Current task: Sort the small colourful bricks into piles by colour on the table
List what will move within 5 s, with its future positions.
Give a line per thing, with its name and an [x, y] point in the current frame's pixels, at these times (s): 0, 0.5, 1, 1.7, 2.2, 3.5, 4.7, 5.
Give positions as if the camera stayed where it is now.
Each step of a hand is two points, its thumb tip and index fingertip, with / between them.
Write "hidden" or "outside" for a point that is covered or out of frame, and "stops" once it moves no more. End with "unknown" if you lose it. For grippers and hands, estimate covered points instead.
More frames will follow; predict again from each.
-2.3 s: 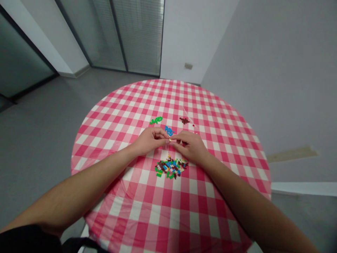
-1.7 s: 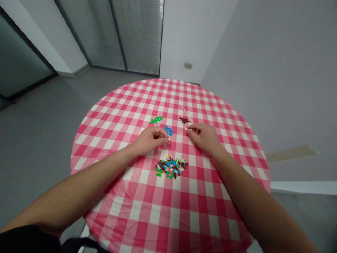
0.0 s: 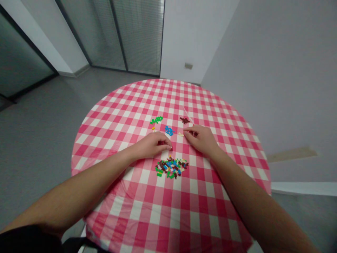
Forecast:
small cream brick: [172, 148] [171, 139] [171, 142] [172, 144] [182, 137] [181, 136] hidden hidden
small yellow brick: hidden hidden hidden hidden hidden [172, 159] [172, 140] [172, 141]
left hand: [171, 148]/[172, 150] [172, 142]/[171, 139] [172, 143]/[168, 139] [171, 143]/[167, 139] [172, 139]/[168, 140] [168, 157]/[174, 161] [171, 141]/[170, 140] [171, 144]/[170, 143]
right hand: [186, 132]/[182, 131] [175, 142]/[171, 141] [175, 143]/[169, 142] [173, 145]/[170, 144] [182, 138]/[183, 137] [183, 138]/[185, 140] [177, 142]/[172, 141] [175, 144]/[171, 143]

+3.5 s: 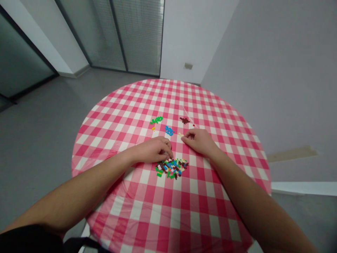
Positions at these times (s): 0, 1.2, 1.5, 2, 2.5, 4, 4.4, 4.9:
small yellow brick: [172, 159] [172, 140] [172, 141] [172, 143] [172, 144] [153, 128] [154, 128] hidden
left hand: [168, 157]/[174, 161] [171, 141]/[170, 140] [171, 144]/[170, 143] [170, 145]/[172, 143] [171, 144]/[173, 144] [150, 129]/[151, 129] [152, 127]/[153, 129] [160, 132]/[161, 134]
right hand: [183, 138]/[185, 141] [177, 142]/[172, 142] [175, 144]/[171, 143] [174, 144]/[171, 144] [173, 145]/[172, 147] [180, 147]/[176, 148] [182, 156]/[177, 159] [180, 158]/[175, 161]

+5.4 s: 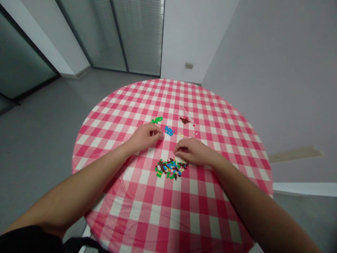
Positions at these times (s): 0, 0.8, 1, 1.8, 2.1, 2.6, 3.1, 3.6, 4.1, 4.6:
small yellow brick: [175, 153] [172, 141] [172, 143] [172, 144] [171, 140] [168, 137] [164, 133] [151, 127] stops
left hand: [162, 135]/[164, 136] [170, 142]/[171, 143] [169, 142]/[171, 143] [170, 142]/[173, 146] [170, 140]/[172, 141] [168, 136]/[169, 138] [161, 132]/[162, 134] [148, 128]/[148, 129] [147, 128]/[147, 130] [151, 123]/[148, 126]
right hand: [178, 153]/[175, 156] [173, 143]/[170, 145] [172, 146]/[169, 143] [173, 145]/[168, 145] [173, 143]/[167, 139] [173, 142]/[166, 135] [172, 143]/[166, 136] [173, 146]/[167, 137] [173, 147]/[167, 138] [173, 149]/[170, 147]

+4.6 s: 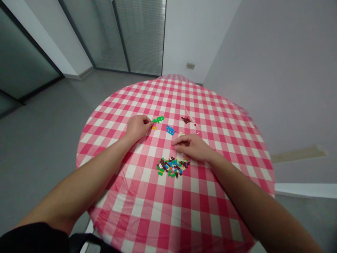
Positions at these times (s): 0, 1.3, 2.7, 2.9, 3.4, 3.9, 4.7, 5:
pile of mixed colourful bricks: [172, 167] [170, 166] [169, 153] [168, 150] stops
left hand: [153, 122]/[150, 125] [160, 125]/[159, 129] [156, 168]/[152, 155] [150, 169]/[150, 157] [157, 163]/[151, 154] [159, 155]/[153, 154] [164, 140]/[158, 145] [169, 142]/[175, 142]
right hand: [175, 148]/[171, 146] [172, 185]/[161, 154] [177, 169]/[175, 167] [181, 184]/[171, 179] [177, 144]/[183, 150] [173, 172]/[169, 173] [181, 144]/[177, 143] [179, 150]/[176, 150]

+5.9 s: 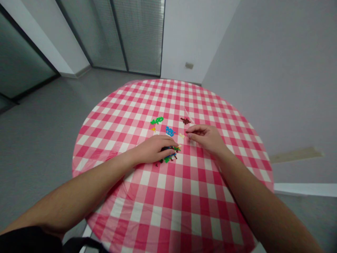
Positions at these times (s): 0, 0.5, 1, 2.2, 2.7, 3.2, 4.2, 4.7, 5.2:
small dark red brick: [186, 133] [173, 140] [174, 142] [181, 130] [187, 128] [186, 128] [187, 129] [187, 129] hidden
left hand: [174, 151]/[181, 150] [172, 141]/[172, 141] [174, 141]/[176, 145] [170, 132]/[170, 140] [170, 133]/[167, 144] [170, 132]/[168, 143] [170, 133]/[165, 145] [170, 133]/[166, 145] [167, 131]/[163, 142]
right hand: [186, 135]/[187, 133] [173, 143]/[176, 135] [172, 145]/[173, 140] [183, 132]/[180, 131] [190, 130]/[186, 129] [187, 128]/[186, 129] [189, 128]/[184, 128] [192, 130]/[186, 122] [191, 133]/[184, 118]

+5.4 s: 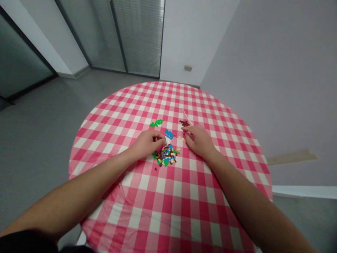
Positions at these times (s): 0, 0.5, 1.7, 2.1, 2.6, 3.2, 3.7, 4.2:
small dark brown brick: hidden [167, 147] [172, 143] [172, 141] [171, 142] [173, 138] [186, 131] [186, 131]
left hand: [165, 140]/[166, 143] [163, 146]/[168, 149] [172, 143]/[172, 146] [170, 142]/[171, 145] [170, 144]/[171, 148] [170, 141]/[171, 145] [168, 141]/[169, 145] [168, 140]/[167, 145]
right hand: [186, 135]/[180, 129] [171, 148]/[168, 148] [174, 145]/[174, 145] [173, 143]/[170, 142] [173, 144]/[169, 142] [176, 140]/[171, 139] [189, 131]/[186, 130] [188, 133]/[184, 132]

